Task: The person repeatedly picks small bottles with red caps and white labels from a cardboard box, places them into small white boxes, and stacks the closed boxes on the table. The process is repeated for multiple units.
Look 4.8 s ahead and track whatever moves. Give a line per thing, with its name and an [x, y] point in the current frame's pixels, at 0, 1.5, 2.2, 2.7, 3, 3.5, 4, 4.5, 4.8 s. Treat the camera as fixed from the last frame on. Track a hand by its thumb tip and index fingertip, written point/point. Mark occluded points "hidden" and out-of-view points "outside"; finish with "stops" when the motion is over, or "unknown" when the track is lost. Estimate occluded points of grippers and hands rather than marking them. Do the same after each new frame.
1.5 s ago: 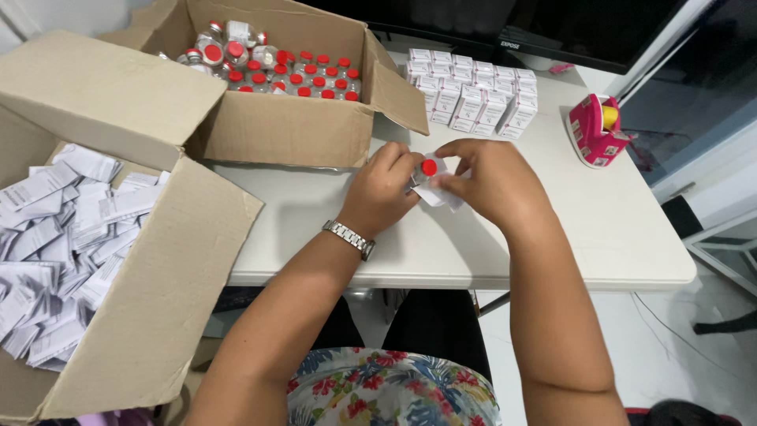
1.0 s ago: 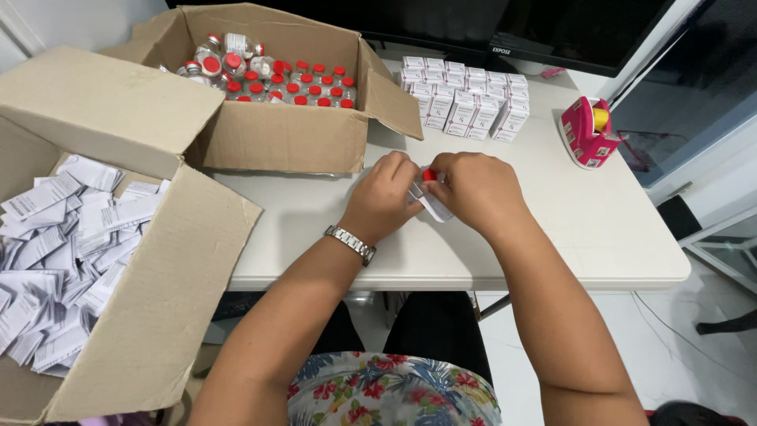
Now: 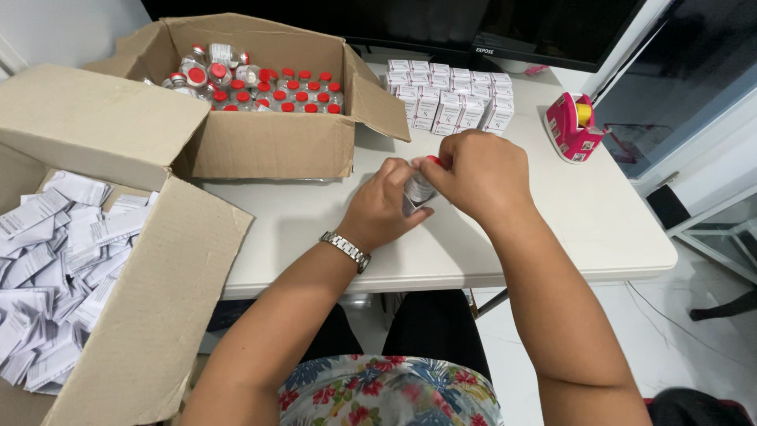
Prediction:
small red-capped bottle: [421, 181] [421, 194] [428, 196] [424, 192] [422, 202] [420, 196] hidden hidden hidden
small white box: [416, 199] [419, 208] [424, 210] [425, 209] [427, 207] [418, 204] [430, 203] [423, 205] [434, 202]
left hand: [428, 214]/[411, 170] [428, 221]/[415, 177] [432, 224]/[421, 180] [430, 224]/[418, 181] [432, 227]/[427, 180] [431, 231]/[419, 171] [422, 207]/[426, 186] [416, 208]/[413, 178] [423, 211]/[427, 195]
right hand: [421, 165]/[450, 176] [427, 165]/[428, 161] [443, 183]/[437, 181] [441, 187]/[436, 181] [448, 189]/[434, 177] [431, 199]/[467, 164] [450, 177]/[450, 153] [435, 195]/[431, 193] [438, 208]/[440, 200]

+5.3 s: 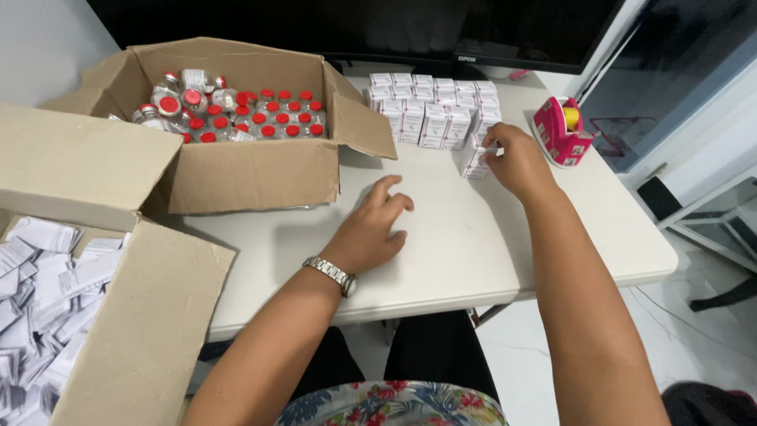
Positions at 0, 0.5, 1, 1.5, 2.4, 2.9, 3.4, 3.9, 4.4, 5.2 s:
small white box: [477, 157] [479, 137] stops
folded paper leaflet: hidden hidden hidden hidden [283, 198] [337, 258] [355, 246] stops
small red-capped bottle: hidden hidden hidden hidden hidden hidden [296, 184] [336, 240] stops
left hand: [401, 235]/[408, 212] [396, 221]/[405, 201] [83, 231]/[48, 193] [89, 275]/[91, 256] [193, 143]/[171, 126] [181, 76]/[182, 79] [299, 167]/[292, 150] [265, 241]/[246, 210] outside outside
right hand: [486, 160]/[488, 145] [420, 153]/[431, 132] [115, 243]/[87, 226] [106, 301]/[100, 295] [295, 202]/[293, 188] [343, 241]/[342, 201] [338, 230]/[363, 171] [353, 242]/[359, 206] [296, 281]/[307, 276] [406, 189]/[415, 184]

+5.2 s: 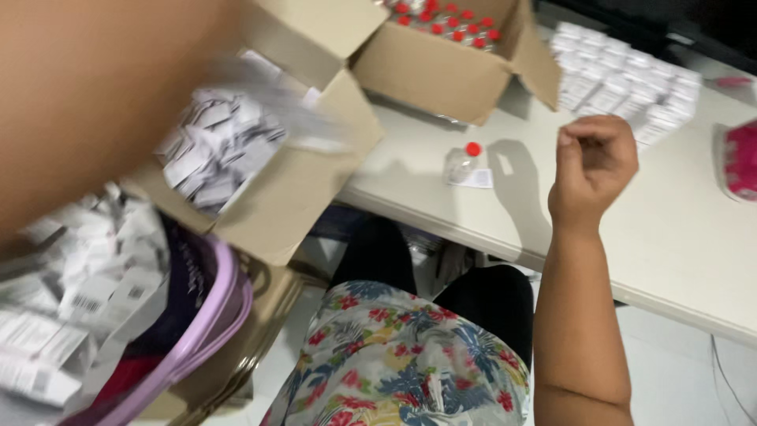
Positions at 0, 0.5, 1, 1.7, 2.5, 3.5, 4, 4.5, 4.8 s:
folded paper leaflet: [475, 179] [475, 179] [475, 179] [568, 148] hidden hidden hidden hidden hidden
small red-capped bottle: [462, 163] [462, 163] [469, 154] [570, 124] hidden hidden hidden [630, 101] [630, 101]
small white box: [290, 112] [578, 112] [605, 108] [637, 109] [555, 135] [587, 133] [578, 140] stops
left hand: [211, 143]/[243, 106] [592, 93]/[589, 60] [474, 180]/[463, 139] [566, 144]/[562, 93] [570, 163]/[571, 135] [575, 161]/[574, 127] [573, 163]/[579, 115] [575, 166]/[590, 122] [574, 173]/[596, 126]
right hand: [565, 131]/[575, 131] [571, 126]/[589, 98] [602, 115]/[608, 99] [630, 117]/[644, 96] [572, 158]/[582, 131] [604, 138]/[617, 111] [597, 139]/[601, 126] [597, 137]/[596, 131] [595, 134]/[587, 125]

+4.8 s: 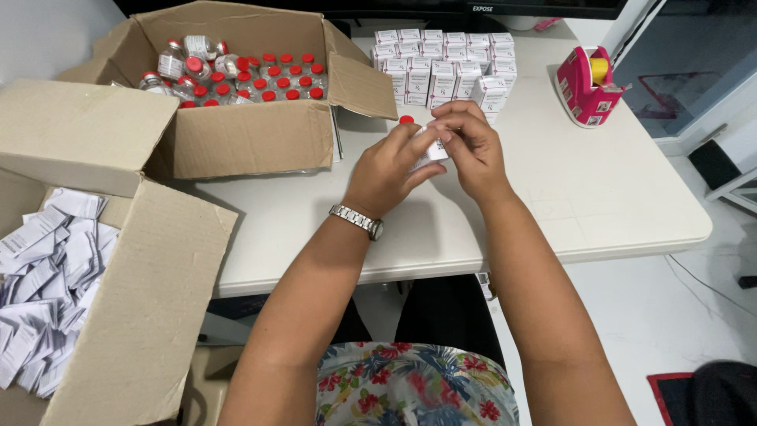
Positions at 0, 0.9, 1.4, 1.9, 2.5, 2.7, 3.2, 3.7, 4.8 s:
folded paper leaflet: hidden hidden hidden hidden hidden [418, 148] [418, 148] [433, 140] [398, 138]
small red-capped bottle: [407, 122] [407, 122] [407, 122] [407, 122] [407, 122] [407, 122] [452, 116] hidden [376, 114]
small white box: [432, 147] [420, 164] [416, 163] [403, 162] [395, 161] [390, 156] [391, 151] [395, 141] [405, 164]
left hand: [443, 174]/[436, 128] [421, 166]/[415, 123] [421, 172]/[418, 125] [414, 173]/[394, 143] [393, 179]/[383, 147] [388, 175]/[382, 124] [394, 168]/[379, 133] [397, 169]/[396, 118] [408, 173]/[397, 128]
right hand: [443, 132]/[433, 127] [430, 150]/[430, 145] [428, 144]/[422, 135] [412, 168]/[403, 138] [426, 137]/[418, 133] [417, 140]/[428, 95] [434, 117]/[436, 104] [443, 140]/[451, 125] [411, 137]/[417, 105]

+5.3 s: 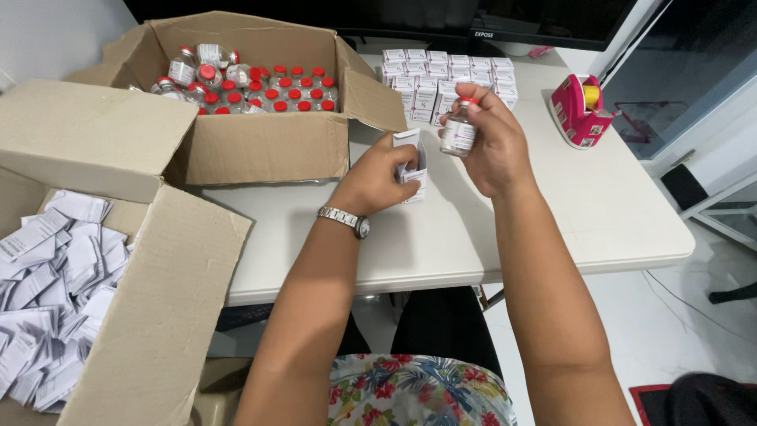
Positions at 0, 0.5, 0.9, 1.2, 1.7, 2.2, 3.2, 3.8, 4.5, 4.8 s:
small red-capped bottle: [459, 130] [424, 137] [425, 154] hidden hidden hidden hidden hidden hidden hidden
small white box: [412, 178] [416, 182] [416, 184] [414, 174] [418, 177] [415, 177] [461, 117] stops
left hand: [416, 187]/[415, 167] [420, 189]/[421, 146] [421, 189]/[407, 150] [419, 187]/[399, 146] [419, 187]/[411, 163] [420, 184]/[398, 149] [422, 190]/[417, 173] [440, 183]/[443, 167] [439, 187]/[443, 176] [440, 192]/[443, 182]
right hand: [472, 107]/[461, 91] [437, 123]/[437, 109] [432, 145]/[431, 136] [426, 161]/[425, 155] [424, 159]/[422, 133] [414, 157]/[412, 153] [464, 129]/[466, 92] [284, 121]/[263, 93] [284, 118]/[282, 123] [290, 76]/[293, 71]

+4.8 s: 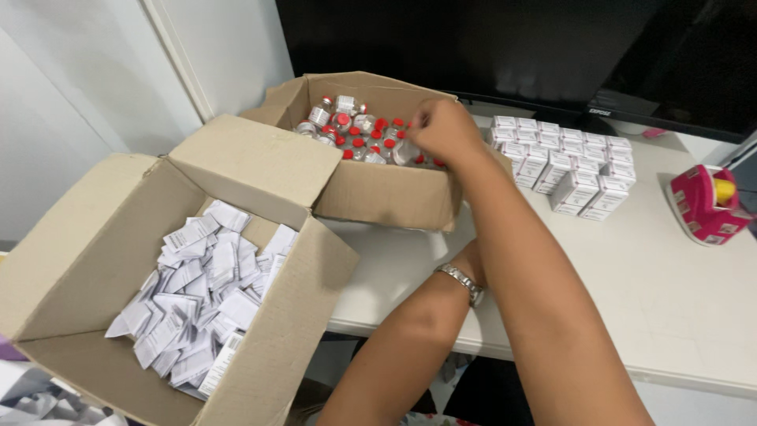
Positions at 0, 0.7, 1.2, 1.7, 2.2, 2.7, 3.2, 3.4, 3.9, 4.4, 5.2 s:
small red-capped bottle: [407, 147] [530, 236] [518, 244] [518, 244] [518, 244] [518, 244] [518, 244] [518, 244] [518, 244] hidden hidden
folded paper leaflet: hidden hidden hidden hidden [203, 292] [216, 302] [574, 205] [580, 217] hidden hidden hidden
small white box: hidden hidden hidden hidden hidden hidden hidden [517, 218] [495, 233] [514, 226] [520, 227]
left hand: [537, 264]/[542, 254] [501, 295]/[501, 286] [324, 213]/[321, 204] [214, 255]/[216, 252] [75, 333]/[47, 311] outside [295, 346]/[352, 241] [466, 260]/[510, 193] [491, 257]/[484, 201] [512, 254]/[497, 197] [518, 256]/[514, 221]
right hand: [415, 136]/[418, 132] [536, 220]/[540, 213] [496, 227]/[507, 195] [326, 261]/[320, 239] [202, 310]/[221, 297] [219, 318]/[215, 301] [555, 211]/[565, 203] [572, 220]/[584, 216] [515, 254]/[519, 229] [534, 230]/[539, 201] [540, 224]/[539, 211]

